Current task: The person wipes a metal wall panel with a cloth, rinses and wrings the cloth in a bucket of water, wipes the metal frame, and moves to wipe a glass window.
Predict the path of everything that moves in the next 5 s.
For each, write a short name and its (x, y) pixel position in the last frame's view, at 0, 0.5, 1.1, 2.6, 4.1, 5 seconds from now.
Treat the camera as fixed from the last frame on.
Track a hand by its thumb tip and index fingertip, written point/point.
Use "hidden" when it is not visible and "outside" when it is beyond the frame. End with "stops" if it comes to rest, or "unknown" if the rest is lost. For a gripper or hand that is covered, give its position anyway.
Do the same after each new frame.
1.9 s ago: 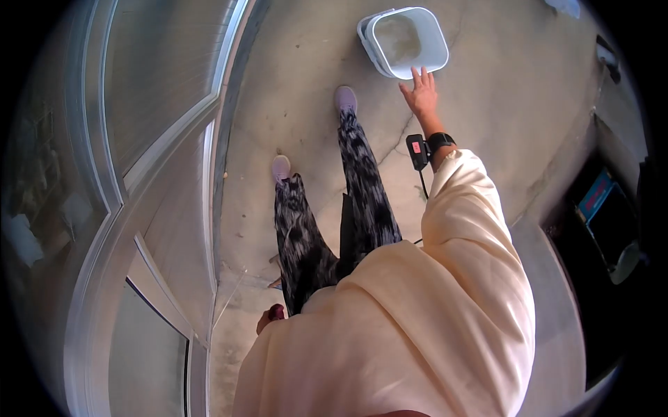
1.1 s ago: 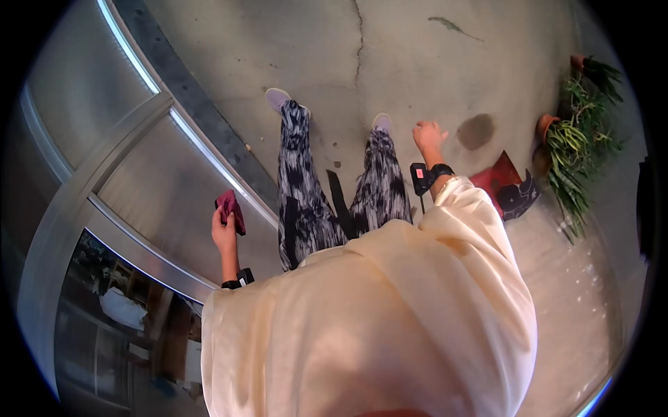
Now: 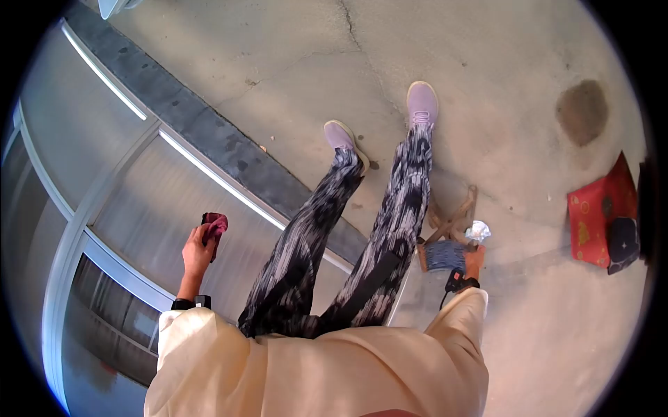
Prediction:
maroon cloth with black trim: (214, 229) (223, 234) (226, 276) (114, 122) (121, 144) (60, 249)
wooden folding stool with blue woven seat: (447, 240) (454, 210) (503, 268) (152, 10) hidden hidden
left hand: (211, 238)/(207, 226) (222, 249)/(218, 238) (225, 283)/(222, 274) (113, 124)/(120, 122) (121, 153)/(124, 152) (123, 182)/(115, 191)
right hand: (463, 251)/(477, 244) (436, 241)/(438, 237) (461, 296)/(465, 291) (150, 38)/(158, 37) (120, 137)/(126, 131) (62, 245)/(57, 250)

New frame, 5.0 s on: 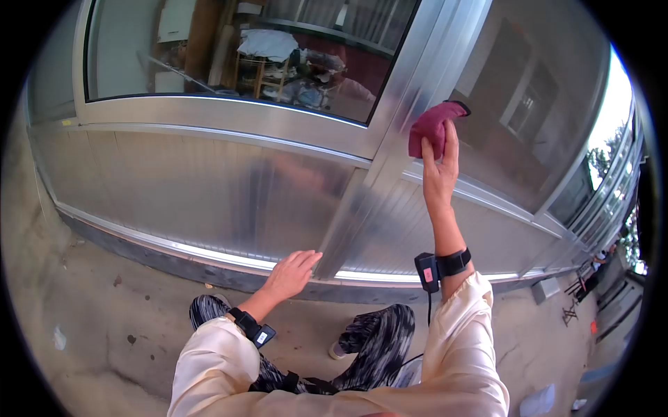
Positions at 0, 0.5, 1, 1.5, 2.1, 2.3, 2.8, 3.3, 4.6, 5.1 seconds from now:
maroon cloth with black trim: (434, 128) outside (341, 50) (266, 36) (324, 62) (298, 76) (272, 11) (373, 56) (324, 158) (380, 171)
left hand: (308, 273)/(318, 254) (285, 262)/(289, 237) (275, 267)/(276, 244) (278, 263)/(279, 240) (280, 266)/(283, 244) (281, 269)/(285, 248) (284, 270)/(288, 251) (283, 275)/(287, 256) (288, 278)/(294, 259) (291, 282)/(300, 264)
right hand: (425, 141)/(444, 122) outside (336, 73)/(334, 40) (259, 65)/(256, 33) (308, 77)/(313, 45) (296, 98)/(288, 71) (269, 37)/(266, 10) (386, 57)/(385, 33) (335, 178)/(326, 169) (374, 183)/(377, 172)

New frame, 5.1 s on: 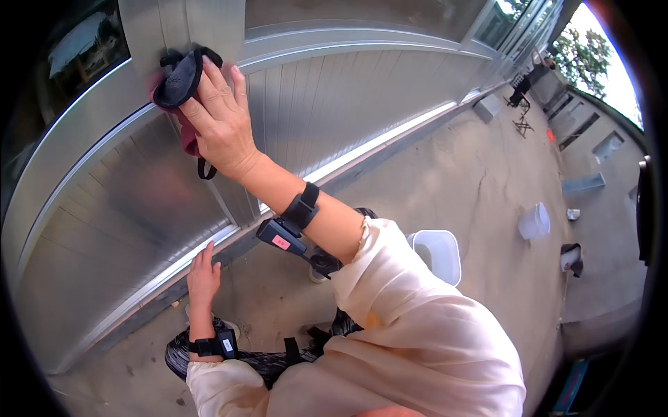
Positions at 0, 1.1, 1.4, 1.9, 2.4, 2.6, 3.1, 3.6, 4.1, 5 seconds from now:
maroon cloth with black trim: (186, 94) (228, 173) (173, 146) (178, 170) (252, 237) (245, 246) (175, 299) (74, 228) (142, 149) (167, 227)
left hand: (217, 265)/(209, 241) (199, 264)/(190, 244) (187, 261)/(183, 256) (186, 258)/(179, 249) (209, 264)/(199, 249) (245, 270)/(227, 255) (159, 282)/(156, 278) (82, 206)/(60, 214) (167, 180)/(157, 156) (180, 249)/(174, 228)
right hand: (190, 115)/(181, 99) (237, 188)/(221, 174) (192, 167)/(171, 160) (203, 188)/(177, 180) (248, 215)/(242, 216) (244, 243)/(245, 230) (268, 241)/(252, 240) (290, 213)/(279, 217) (283, 219)/(276, 222) (282, 222)/(274, 225)

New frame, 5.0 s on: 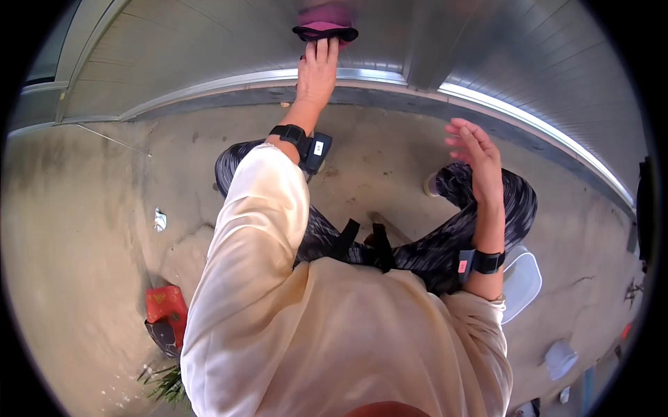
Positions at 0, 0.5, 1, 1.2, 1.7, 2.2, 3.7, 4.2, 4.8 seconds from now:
maroon cloth with black trim: (325, 30) (366, 46) (385, 76) (366, 92) (381, 121) (453, 141) (494, 174) hidden hidden
left hand: (325, 60)/(333, 36) (360, 65)/(369, 47) (371, 86)/(386, 76) (360, 80)/(375, 79) (353, 110)/(375, 103) (454, 125)/(469, 111) (493, 168)/(491, 171) unknown
right hand: (465, 128)/(453, 121) (469, 127)/(458, 119) (467, 125)/(455, 117) (469, 128)/(459, 119) (551, 256)/(548, 242) (409, 333)/(405, 327) (503, 308)/(511, 297) unknown

